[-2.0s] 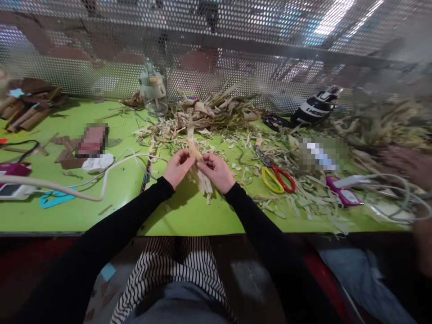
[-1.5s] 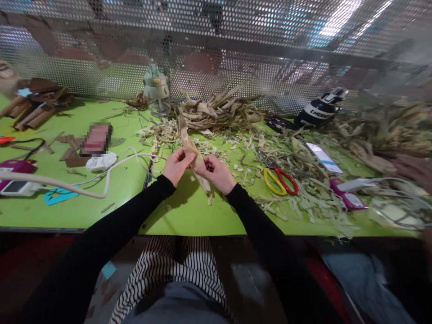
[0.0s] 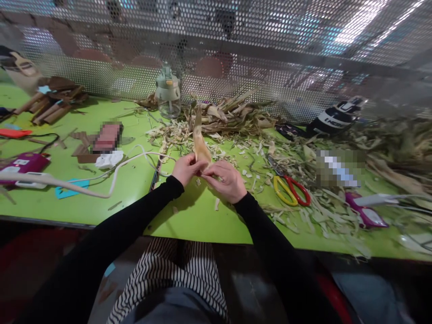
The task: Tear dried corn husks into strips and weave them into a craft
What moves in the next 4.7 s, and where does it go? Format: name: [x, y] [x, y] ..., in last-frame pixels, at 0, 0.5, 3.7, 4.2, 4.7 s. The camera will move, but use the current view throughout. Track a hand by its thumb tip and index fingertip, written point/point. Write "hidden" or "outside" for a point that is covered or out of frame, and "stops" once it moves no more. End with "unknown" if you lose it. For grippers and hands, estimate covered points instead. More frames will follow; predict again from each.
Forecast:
bunch of pale corn husk strips: [200, 150] [193, 149] [204, 167] [208, 173] [207, 169]
left hand: [207, 161]/[203, 164] [199, 152]/[197, 153] [208, 167]/[206, 168] [212, 173]/[211, 174] [210, 166]/[206, 170]
right hand: [202, 175]/[205, 179] [221, 214]/[218, 221] [221, 164]/[218, 161] [207, 173]/[211, 171] [209, 173]/[213, 170]

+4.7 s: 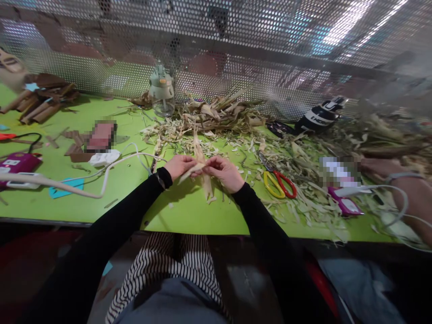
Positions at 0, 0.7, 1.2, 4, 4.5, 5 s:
bunch of pale corn husk strips: [201, 166] [204, 171] [197, 156] [186, 158] [203, 157] [202, 146]
scissors with red and yellow handles: [277, 180] [277, 180] [277, 180] [277, 180] [283, 178] [265, 179]
left hand: [204, 162]/[201, 167] [204, 164]/[203, 171] [198, 148]/[195, 152] [204, 165]/[203, 168] [215, 156]/[216, 158] [212, 151]/[213, 153]
right hand: [203, 169]/[207, 167] [199, 171]/[205, 167] [201, 168]/[205, 161] [263, 268]/[257, 266] [284, 184]/[285, 182] [255, 188]/[249, 179]

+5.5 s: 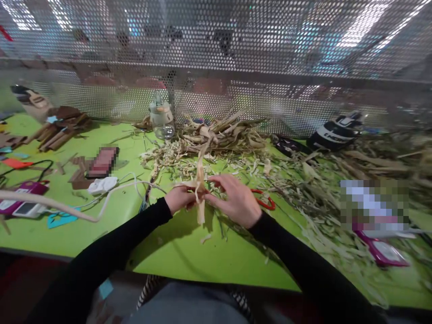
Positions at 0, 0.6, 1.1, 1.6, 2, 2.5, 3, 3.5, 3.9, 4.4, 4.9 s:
bunch of pale corn husk strips: [200, 184] [208, 181] [203, 181] [204, 181] [204, 180] [206, 181] [195, 180] [194, 178] [173, 159] [150, 148] [146, 145]
narrow pale husk strip: hidden hidden hidden hidden hidden hidden [231, 217] [209, 204] [240, 191] stops
left hand: [205, 193]/[207, 196] [213, 192]/[210, 196] [206, 183]/[205, 189] [207, 185]/[207, 191] [209, 187]/[208, 194] [208, 188]/[212, 194] [199, 182]/[204, 186] [196, 181]/[201, 184] [176, 163]/[184, 164] [152, 148]/[160, 148] [149, 146]/[156, 146]
right hand: [211, 192]/[213, 183] [209, 180]/[215, 178] [209, 187]/[208, 188] [207, 182]/[209, 177] [212, 180]/[211, 175] [210, 177]/[209, 177] [218, 171]/[218, 174] [210, 177]/[213, 171] [237, 163]/[236, 157] [214, 171]/[214, 173] [214, 156]/[214, 158]

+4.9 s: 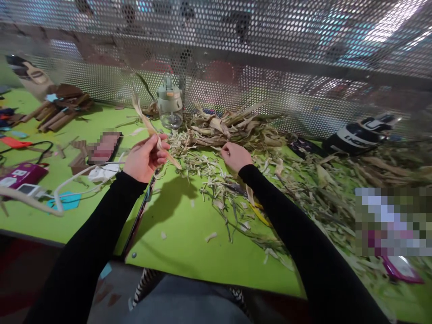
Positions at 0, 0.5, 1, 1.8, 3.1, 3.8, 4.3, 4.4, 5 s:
bunch of pale corn husk strips: [154, 134] [166, 145] [204, 176] [207, 171] [190, 162] [189, 167] [186, 161] [184, 160] [183, 159]
wide pale husk leaf: hidden [225, 176] [235, 189] stops
tangled tan corn husk clump: [219, 127] [219, 127] [219, 127] [216, 126] [216, 156] [209, 155] [219, 166] stops
left hand: [157, 135]/[165, 136] [171, 149]/[178, 148] [205, 183]/[210, 185] [212, 179]/[213, 187] [196, 168]/[200, 171] [213, 170]/[206, 184] [207, 163]/[204, 175] [204, 161]/[202, 174] [201, 159]/[199, 173]
right hand: [224, 151]/[223, 153] [238, 186]/[239, 188] [268, 172]/[263, 172] [217, 138]/[217, 131] [227, 169]/[226, 169] [215, 171]/[220, 166] [238, 160]/[237, 162] [242, 165]/[245, 165] [247, 166]/[244, 165]

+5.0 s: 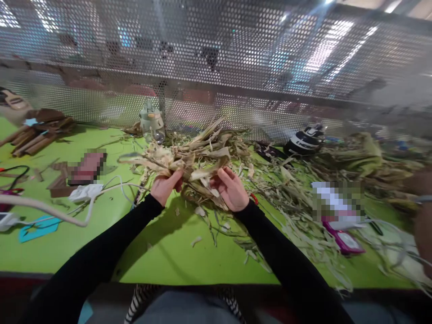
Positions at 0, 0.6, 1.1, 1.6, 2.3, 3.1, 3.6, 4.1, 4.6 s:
bunch of pale corn husk strips: [164, 169] [157, 149] [171, 147] [204, 170] [178, 128] [189, 142] [217, 152] [208, 165] [211, 168]
narrow pale husk strip: [228, 191] [228, 191] [228, 191] [228, 191] [228, 191] [232, 184] [230, 164] [218, 181] [234, 183]
large greenish corn husk bundle: [224, 149] [215, 150] [222, 155] [233, 173] [227, 95] [220, 144] [220, 155] stops
tangled tan corn husk clump: [192, 173] [166, 184] stops
left hand: [180, 168]/[179, 181] [167, 153]/[169, 153] [188, 156]/[184, 155] [213, 177]/[207, 175] [197, 130]/[187, 138] [197, 149]/[193, 151] [230, 168]/[230, 172] [225, 179]/[227, 185] [214, 182]/[221, 178]
right hand: [216, 170]/[215, 170] [213, 156]/[210, 145] [223, 159]/[216, 159] [226, 188]/[220, 179] [230, 186]/[227, 180] [237, 176]/[234, 178] [237, 158]/[238, 160] [227, 169]/[225, 170] [247, 160]/[243, 161]

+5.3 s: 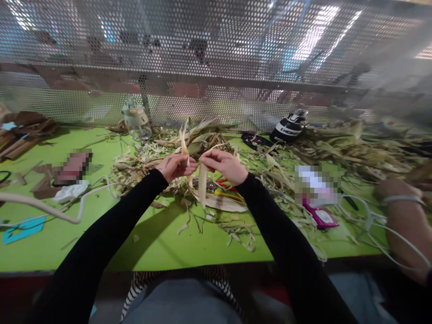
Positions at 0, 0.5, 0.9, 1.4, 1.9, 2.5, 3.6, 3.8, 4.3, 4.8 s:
bunch of pale corn husk strips: [184, 151] [192, 161] [171, 154] [158, 153] [156, 150] [186, 152] [154, 148] [155, 148] [182, 154] [195, 147]
narrow pale husk strip: [203, 184] [197, 180] [207, 171] [200, 181] [200, 181] [200, 181] [200, 181] [200, 181] hidden hidden
large greenish corn husk bundle: [206, 145] [206, 145] [206, 145] [206, 145] [200, 147] [211, 151] [210, 155] [210, 153] [212, 152] [216, 151]
left hand: [188, 157]/[194, 161] [191, 162]/[198, 171] [177, 159]/[183, 165] [164, 156]/[170, 160] [164, 154]/[169, 160] [196, 163]/[188, 159] [169, 149]/[166, 155] [171, 149]/[167, 151] [190, 162]/[185, 152] [203, 155]/[196, 151]
right hand: [200, 161]/[201, 162] [195, 159]/[195, 161] [206, 154]/[208, 157] [211, 146]/[208, 146] [196, 158]/[196, 155] [201, 171]/[197, 170] [203, 171]/[203, 165] [211, 160]/[212, 163] [199, 157]/[195, 155] [209, 165]/[205, 162]

